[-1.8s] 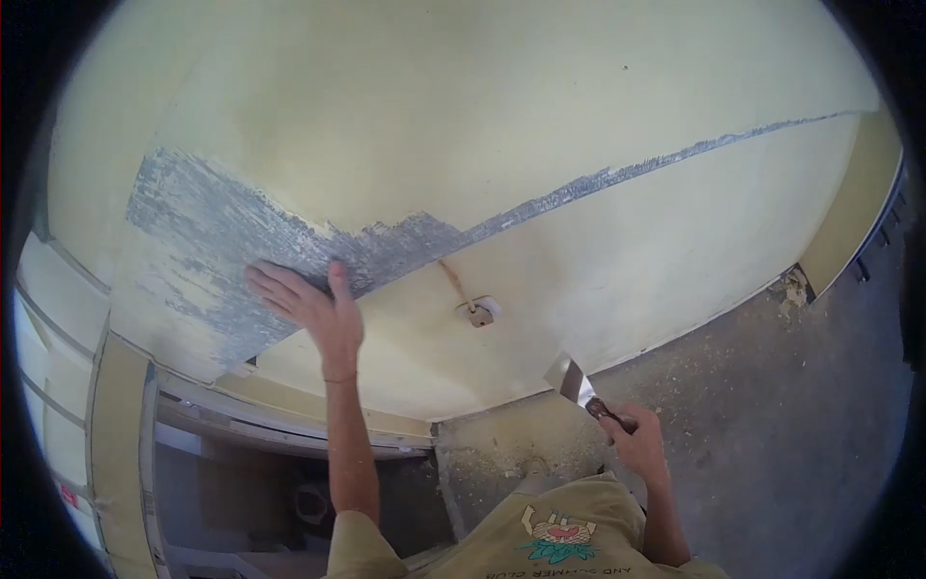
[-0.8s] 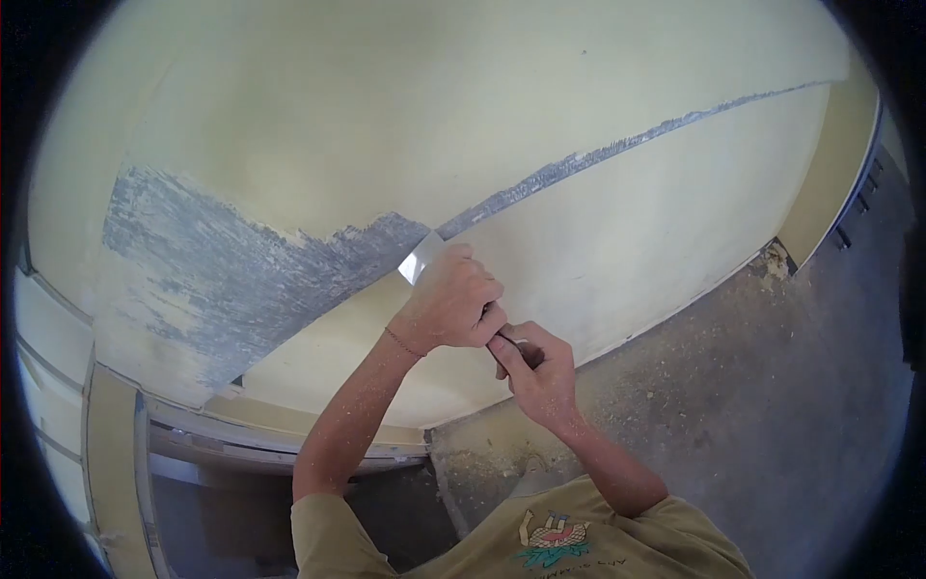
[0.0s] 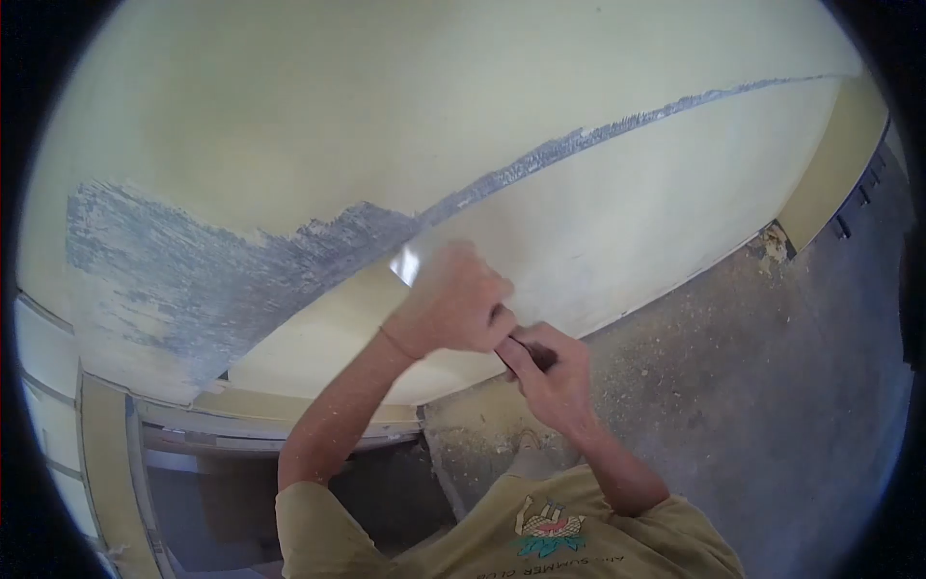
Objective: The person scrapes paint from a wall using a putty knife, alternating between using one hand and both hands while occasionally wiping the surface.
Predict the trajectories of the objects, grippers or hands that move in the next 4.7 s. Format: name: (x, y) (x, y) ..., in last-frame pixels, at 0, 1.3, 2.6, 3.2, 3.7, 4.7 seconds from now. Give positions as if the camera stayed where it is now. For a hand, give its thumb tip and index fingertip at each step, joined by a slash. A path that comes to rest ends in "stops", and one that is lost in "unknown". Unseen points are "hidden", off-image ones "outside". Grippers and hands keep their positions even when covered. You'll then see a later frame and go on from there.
metal putty knife with brown handle: (466, 301) (455, 297) (436, 289) (549, 356) (468, 305) (463, 283)
left hand: (493, 315)/(472, 311) (477, 310)/(455, 305) (458, 291)/(433, 289) (445, 249)/(434, 215) (511, 308)/(489, 316) (492, 307)/(475, 299)
right hand: (497, 342)/(500, 346) (483, 336)/(483, 337) (458, 329)/(463, 326) (571, 384)/(572, 374) (507, 346)/(507, 345) (499, 336)/(502, 339)

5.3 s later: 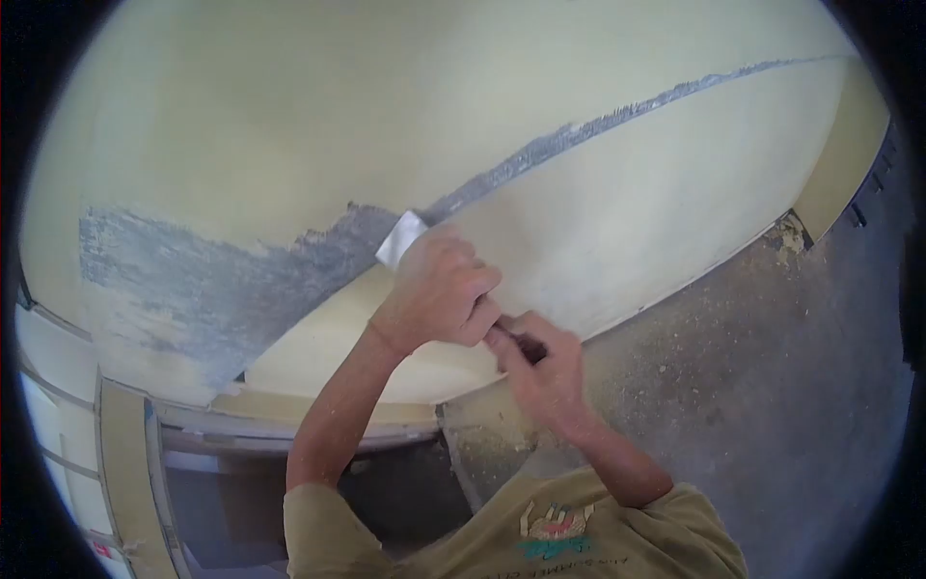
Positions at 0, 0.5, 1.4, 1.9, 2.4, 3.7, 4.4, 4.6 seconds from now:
metal putty knife with brown handle: (456, 292) (440, 289) (454, 289) (427, 281) (423, 282) (616, 375) (479, 299) (484, 300)
left hand: (488, 306)/(470, 302) (483, 306)/(463, 300) (479, 306)/(459, 299) (459, 292)/(439, 288) (451, 294)/(428, 287) (582, 359)/(574, 356) (515, 304)/(491, 306) (515, 311)/(493, 309)
right hand: (495, 335)/(497, 336) (482, 336)/(486, 333) (479, 338)/(482, 332) (468, 336)/(470, 333) (459, 324)/(464, 320) (630, 407)/(632, 390) (510, 341)/(512, 346) (519, 339)/(519, 343)

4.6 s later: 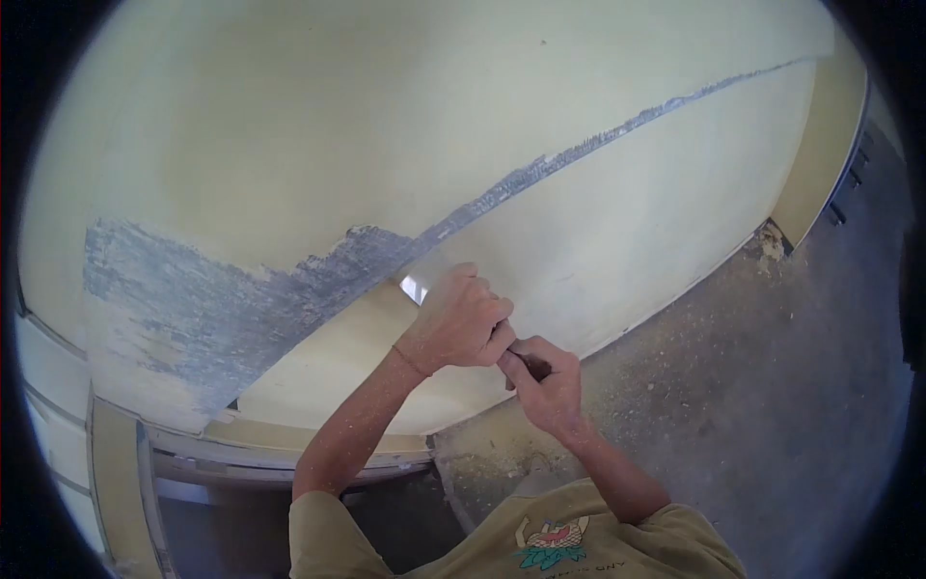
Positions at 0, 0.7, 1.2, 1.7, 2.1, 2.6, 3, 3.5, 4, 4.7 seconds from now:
metal putty knife with brown handle: (472, 320) (460, 306) (455, 306) (457, 303) (461, 307) (455, 297) (461, 305) (464, 306) (465, 307) (455, 303)
left hand: (501, 329)/(480, 328) (496, 321)/(481, 315) (491, 325)/(476, 320) (490, 321)/(473, 317) (492, 318)/(473, 313) (488, 311)/(472, 308) (479, 318)/(460, 313) (478, 319)/(460, 315) (478, 313)/(461, 309) (468, 311)/(446, 306)
right hand: (506, 355)/(506, 358) (500, 352)/(502, 352) (496, 351)/(498, 351) (498, 350)/(502, 355) (496, 346)/(499, 350) (492, 341)/(495, 340) (483, 346)/(488, 347) (487, 347)/(490, 344) (484, 345)/(489, 349) (473, 344)/(478, 344)

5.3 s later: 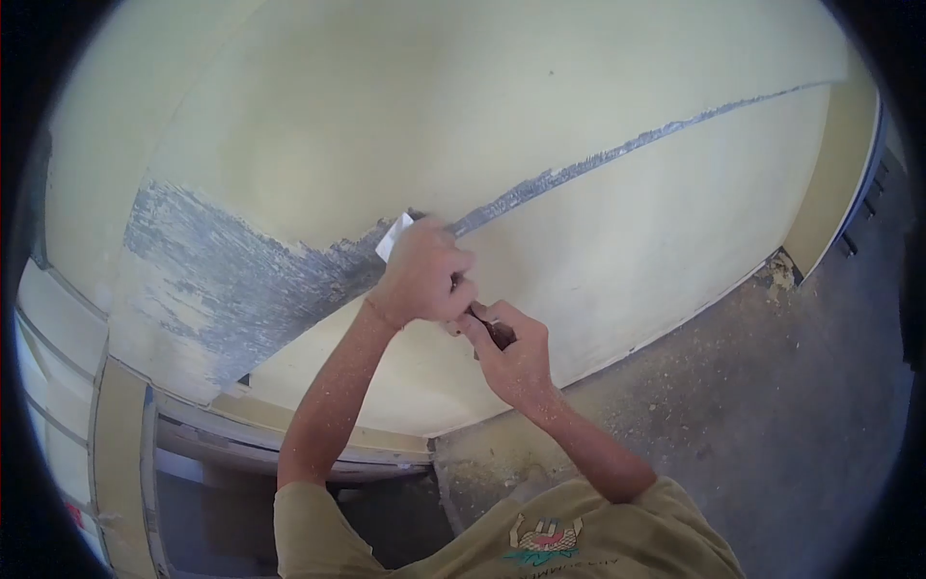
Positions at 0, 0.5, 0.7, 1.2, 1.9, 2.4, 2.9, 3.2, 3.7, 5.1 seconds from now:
metal putty knife with brown handle: (446, 281) (449, 277) (539, 361) (555, 365) (577, 371) (488, 293) (499, 299) (491, 306) (495, 311) (487, 293)
left hand: (467, 283)/(451, 278) (467, 270)/(450, 270) (360, 238)/(337, 209) unknown
right hand: (473, 322)/(479, 326) (472, 321)/(473, 322) (554, 379)/(565, 373) unknown

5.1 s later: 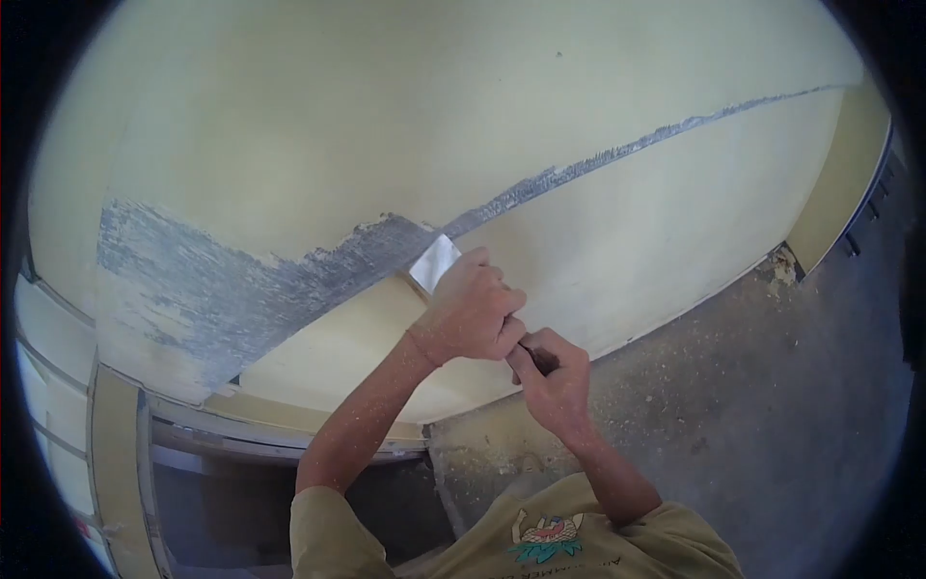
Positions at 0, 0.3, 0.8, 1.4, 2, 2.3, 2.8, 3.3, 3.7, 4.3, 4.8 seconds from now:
metal putty knife with brown handle: (479, 305) (472, 307) (470, 301) (456, 295) (466, 302) (448, 287) (443, 287) (428, 295) (431, 296) (599, 420) (575, 412)
left hand: (506, 325)/(490, 319) (496, 317)/(478, 312) (498, 319)/(484, 313) (485, 320)/(470, 311) (497, 322)/(478, 316) (482, 304)/(463, 298) (471, 299)/(454, 293) (453, 304)/(434, 296) (457, 300)/(440, 294) (404, 225)/(312, 233) (583, 391)/(584, 385)
right hand: (502, 340)/(507, 347) (494, 343)/(500, 350) (497, 343)/(503, 348) (493, 341)/(500, 355) (491, 342)/(501, 354) (477, 334)/(489, 346) (477, 333)/(488, 344) (466, 340)/(474, 347) (455, 333)/(462, 333) (608, 439)/(616, 436) (588, 431)/(596, 427)

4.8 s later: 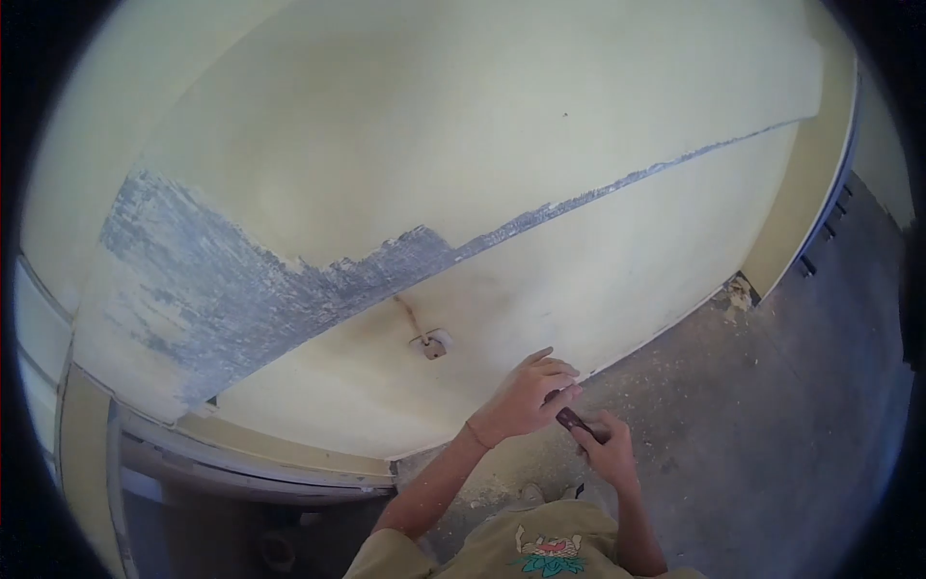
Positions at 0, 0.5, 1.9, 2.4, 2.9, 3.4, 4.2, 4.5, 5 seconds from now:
metal putty knife with brown handle: (564, 414) (499, 311) (531, 294) (579, 271) (578, 264) (570, 267) (543, 276) (512, 299) (491, 316)
left hand: (574, 390)/(573, 386) (525, 324)/(515, 328) (542, 292)/(535, 294) (595, 271)/(589, 273) (597, 268)/(590, 270) (592, 264)/(585, 268) (560, 276)/(552, 279) (539, 310)/(529, 313) (502, 310)/(488, 310)
right hand: (576, 434)/(582, 430) (527, 351)/(532, 356) (561, 312)/(562, 304) (612, 286)/(615, 281) (612, 279)/(618, 277) (604, 278)/(612, 282) (578, 291)/(591, 293) (550, 326)/(550, 322) (524, 353)/(523, 334)

